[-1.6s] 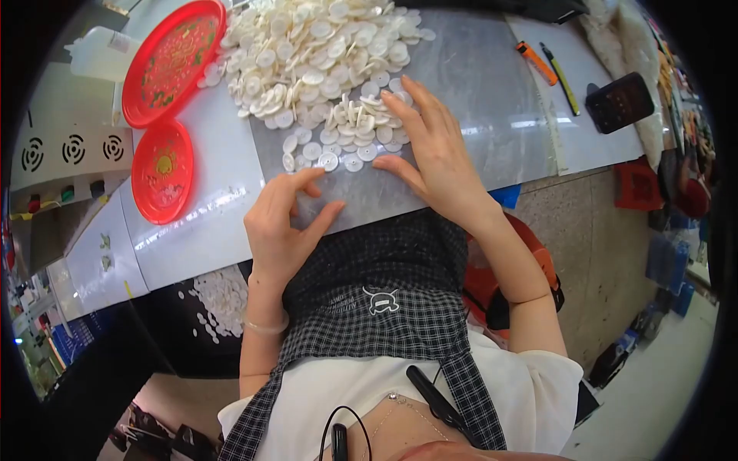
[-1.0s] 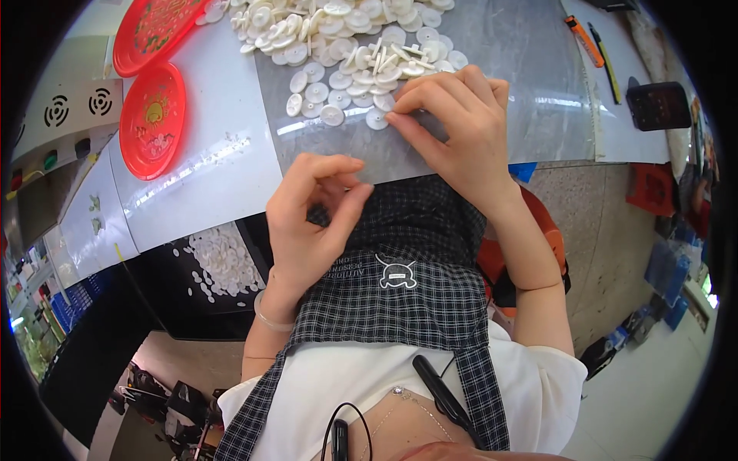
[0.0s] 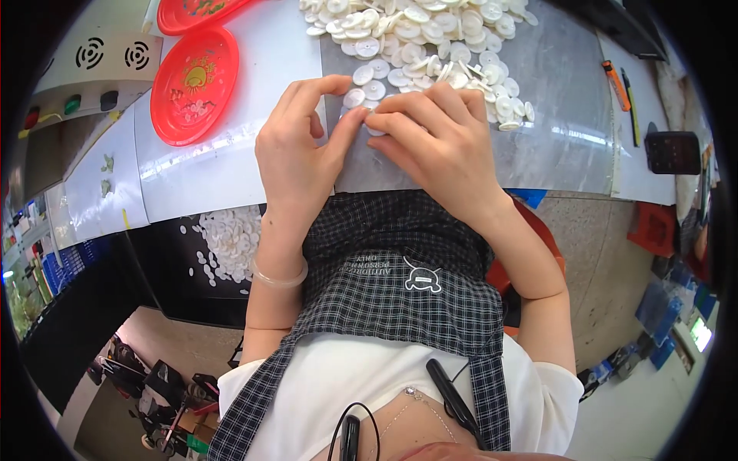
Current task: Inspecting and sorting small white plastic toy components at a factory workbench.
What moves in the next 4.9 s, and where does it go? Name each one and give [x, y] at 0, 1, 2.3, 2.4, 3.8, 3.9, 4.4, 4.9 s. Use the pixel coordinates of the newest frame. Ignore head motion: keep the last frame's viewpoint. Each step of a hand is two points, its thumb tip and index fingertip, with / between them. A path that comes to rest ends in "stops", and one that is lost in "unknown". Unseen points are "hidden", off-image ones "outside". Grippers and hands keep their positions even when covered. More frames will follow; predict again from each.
white plastic gear: [354, 98] [369, 145] hidden hidden hidden hidden hidden hidden
white plastic gear: [376, 127] [406, 141] [377, 175] [376, 173] hidden hidden hidden hidden
white plastic gear: hidden [373, 112] [373, 112] [373, 112] [351, 160] [350, 160] hidden hidden
white plastic gear: hidden [399, 109] [399, 109] [399, 109] [381, 121] [389, 136] [389, 169] [355, 157]
white plastic gear: [374, 90] [374, 90] [374, 90] [374, 90] [374, 90] [374, 90] [374, 90] [375, 121]
bunch of white plastic gears: hidden hidden [343, 183] [342, 181] [322, 169] [322, 169] [335, 179] [314, 169]
left hand: [356, 112]/[344, 85] [382, 166]/[361, 102] [404, 192]/[389, 158] [402, 190]/[387, 157] [369, 179]/[358, 143] [367, 178]/[355, 145] [398, 188]/[379, 154] [369, 179]/[343, 144]
right hand: [381, 141]/[377, 120] [409, 161]/[455, 95] [408, 150]/[434, 123] [411, 142]/[432, 116] [396, 168]/[382, 135] [402, 184]/[390, 154] [403, 157]/[426, 126] [395, 157]/[386, 120]

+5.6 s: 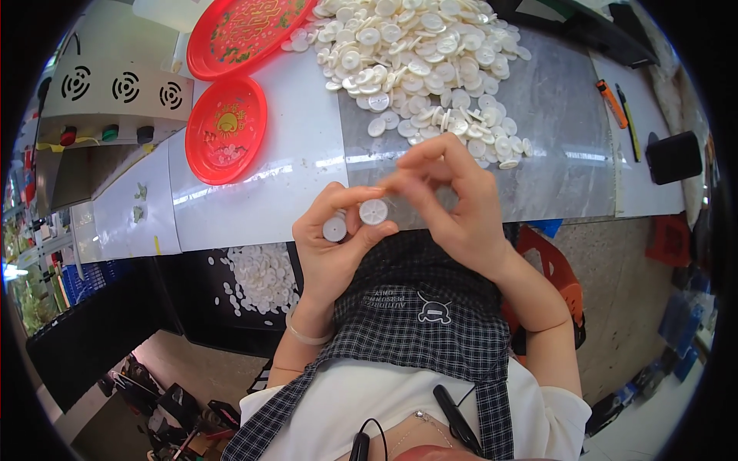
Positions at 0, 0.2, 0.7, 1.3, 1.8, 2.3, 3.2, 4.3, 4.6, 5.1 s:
white plastic gear: [376, 127] [385, 143] [409, 188] [400, 210] [386, 209] hidden hidden hidden hidden hidden
white plastic gear: hidden hidden hidden hidden hidden hidden [422, 193] [399, 223] [388, 213] [398, 224]
white plastic gear: hidden hidden hidden hidden hidden hidden [439, 197] [428, 195] [429, 201] [431, 212]
bunch of white plastic gears: [334, 227] [327, 225] [361, 216] [368, 222] [378, 216] [390, 224] [363, 228] [365, 233] [361, 227] [369, 233]
left hand: [394, 226]/[379, 194] [386, 224]/[368, 193] [401, 238]/[376, 203] [403, 226]/[398, 203] [403, 219]/[393, 190] [435, 243]/[418, 205] [374, 205]/[358, 204] [420, 246]/[411, 210] [411, 238]/[399, 203] [417, 248]/[406, 211]
right hand: [399, 185]/[402, 162] [400, 164]/[380, 140] [430, 196]/[423, 194] [433, 208]/[427, 195] [438, 233]/[440, 216] [447, 189]/[457, 161] [441, 221]/[445, 213] [431, 211]/[427, 188] [426, 219]/[435, 178] [425, 236]/[465, 150]

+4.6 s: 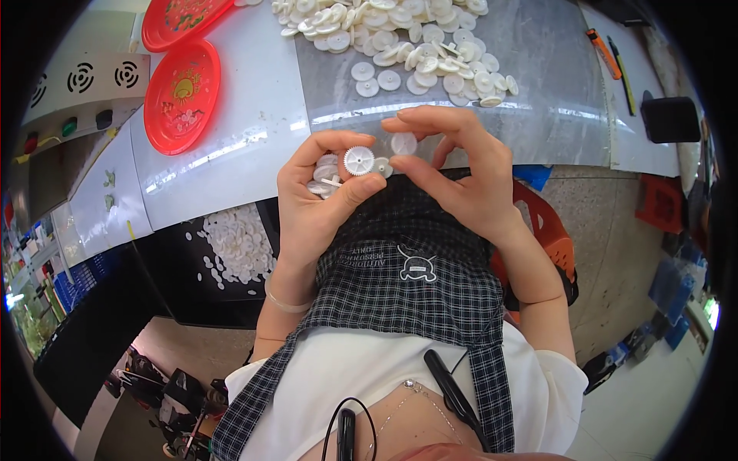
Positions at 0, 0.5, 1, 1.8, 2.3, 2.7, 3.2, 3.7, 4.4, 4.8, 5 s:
white plastic gear: [359, 160] [369, 171] [350, 175] [351, 167] hidden hidden hidden hidden hidden hidden hidden
white plastic gear: [404, 144] [405, 154] [297, 107] [178, 77] stops
white plastic gear: [382, 167] [382, 167] [382, 167] [393, 177] [405, 163] [390, 163] [297, 136] hidden hidden hidden hidden
bunch of white plastic gears: [326, 176] [335, 182] [313, 193] [315, 185] [361, 179] [349, 179] [263, 161] hidden hidden hidden hidden
left hand: [385, 185]/[369, 147] [391, 196]/[376, 154] [373, 198]/[354, 161] [374, 191]/[357, 150] [414, 188]/[401, 147] [404, 187]/[390, 148] [314, 159]/[299, 125] [237, 278]/[209, 242] [276, 261]/[271, 250] [302, 280]/[305, 261] [300, 258]/[306, 247]
right hand: [401, 163]/[408, 114] [400, 181]/[440, 80] [278, 89]/[265, 59] [411, 203]/[393, 184] [423, 164]/[430, 120] [433, 190]/[443, 174] [262, 373]/[261, 344] [272, 432]/[276, 406] outside outside [305, 326]/[295, 305]

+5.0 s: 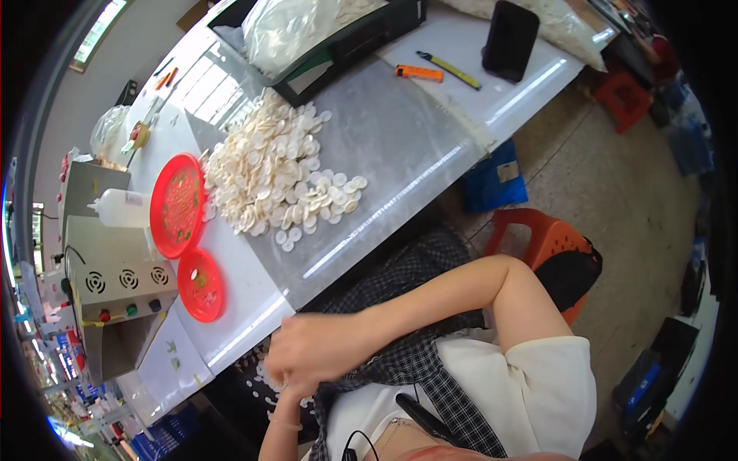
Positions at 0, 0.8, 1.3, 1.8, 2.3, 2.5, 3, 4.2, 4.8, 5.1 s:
white plastic gear: hidden hidden [351, 257] [325, 257] [328, 261] [329, 272] [352, 274] [334, 278] stops
white plastic gear: hidden hidden hidden hidden [351, 201] [356, 198] hidden [331, 266] [339, 267] hidden
white plastic gear: hidden hidden hidden hidden hidden [343, 205] [343, 205] [369, 237] [345, 257] [334, 260]
left hand: [329, 369]/[331, 360] [356, 251]/[354, 244] [336, 255]/[354, 240] [294, 259]/[340, 243] [311, 259]/[337, 252] [332, 262]/[341, 255] [325, 259]/[354, 256] [289, 260]/[345, 236] [306, 257]/[356, 239] [313, 257]/[349, 236]
right hand: [296, 387]/[289, 377] [349, 214]/[347, 196] [350, 275]/[340, 241] [357, 208]/[353, 195] [355, 209]/[355, 196] [357, 212]/[358, 194] [353, 272]/[339, 255] [384, 236]/[376, 231] [357, 244]/[346, 236] [353, 225]/[344, 218]

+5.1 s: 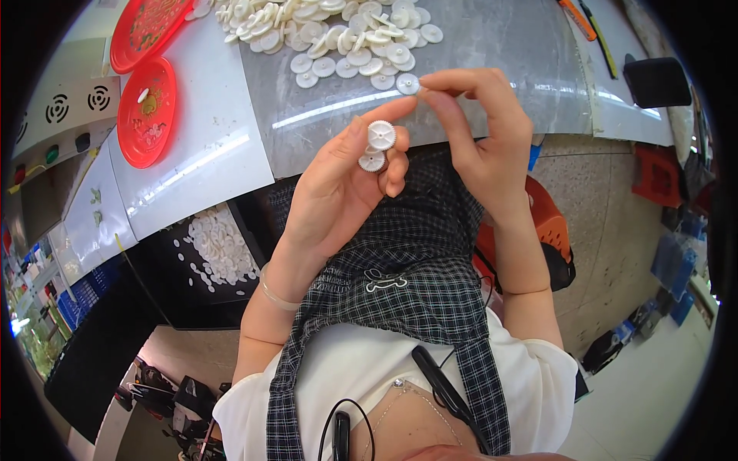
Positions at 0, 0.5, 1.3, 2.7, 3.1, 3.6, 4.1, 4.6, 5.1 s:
white plastic gear: [407, 83] [416, 91] [374, 135] hidden hidden hidden hidden hidden hidden
white plastic gear: hidden hidden hidden hidden [418, 72] [394, 137] [382, 137] hidden hidden
white plastic gear: hidden hidden hidden hidden hidden [415, 67] [419, 80] [393, 141] [368, 141]
bunch of white plastic gears: hidden hidden [340, 148] [369, 165] [365, 162] [384, 171] [376, 165] [350, 154] [328, 154]
left hand: [351, 115]/[413, 111] [338, 115]/[404, 111] [384, 161]/[371, 115] [342, 119]/[387, 126] [341, 121]/[395, 112] [366, 122]/[414, 139] [351, 117]/[406, 138] [394, 156]/[393, 124] [387, 168]/[370, 123]
right hand: [432, 102]/[430, 86] [418, 103]/[420, 78] [400, 97]/[387, 75] [400, 113]/[403, 89] [424, 91]/[425, 74] [395, 141]/[414, 77] [424, 93]/[422, 72] [395, 151]/[404, 104] [384, 97]/[391, 78]

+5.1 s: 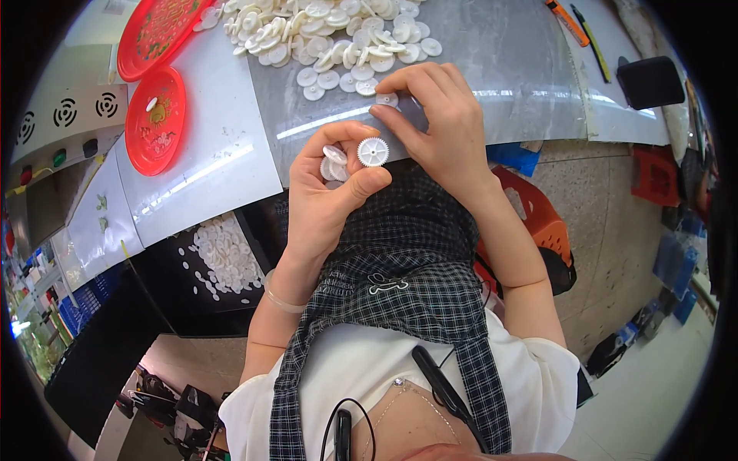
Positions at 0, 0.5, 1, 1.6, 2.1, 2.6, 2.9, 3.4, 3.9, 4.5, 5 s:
white plastic gear: [386, 99] [389, 144] [353, 147] hidden hidden hidden hidden hidden hidden hidden hidden
white plastic gear: [367, 86] [367, 86] [366, 87] [361, 106] [353, 145] [322, 144] hidden hidden hidden hidden hidden
white plastic gear: hidden hidden hidden hidden [348, 81] [374, 97] [386, 94] [374, 141] [360, 153] hidden hidden
white plastic gear: hidden hidden hidden hidden hidden hidden [366, 200] [366, 200] [399, 173] [415, 211] [332, 160]
bunch of white plastic gears: [334, 165] [346, 153] [323, 160] [302, 165] [336, 194] [318, 180] [314, 192] [353, 185] [344, 194] [356, 194] [319, 198]
left hand: [390, 177]/[373, 136] [376, 166]/[365, 127] [368, 169]/[358, 131] [300, 162]/[308, 139] [317, 130]/[377, 134] [290, 129]/[350, 135] [291, 140]/[321, 163] [342, 137]/[376, 136] [333, 139]/[384, 136] [346, 145]/[388, 167] [291, 158]/[357, 143]
right hand: [385, 110]/[393, 92] [382, 155]/[403, 115] [382, 106]/[373, 79] [364, 116]/[362, 102] [364, 165]/[370, 91] [376, 111]/[361, 85] [387, 103]/[381, 78] [385, 124]/[388, 93] [403, 181]/[406, 167] [416, 227]/[416, 212] [375, 147]/[364, 118]

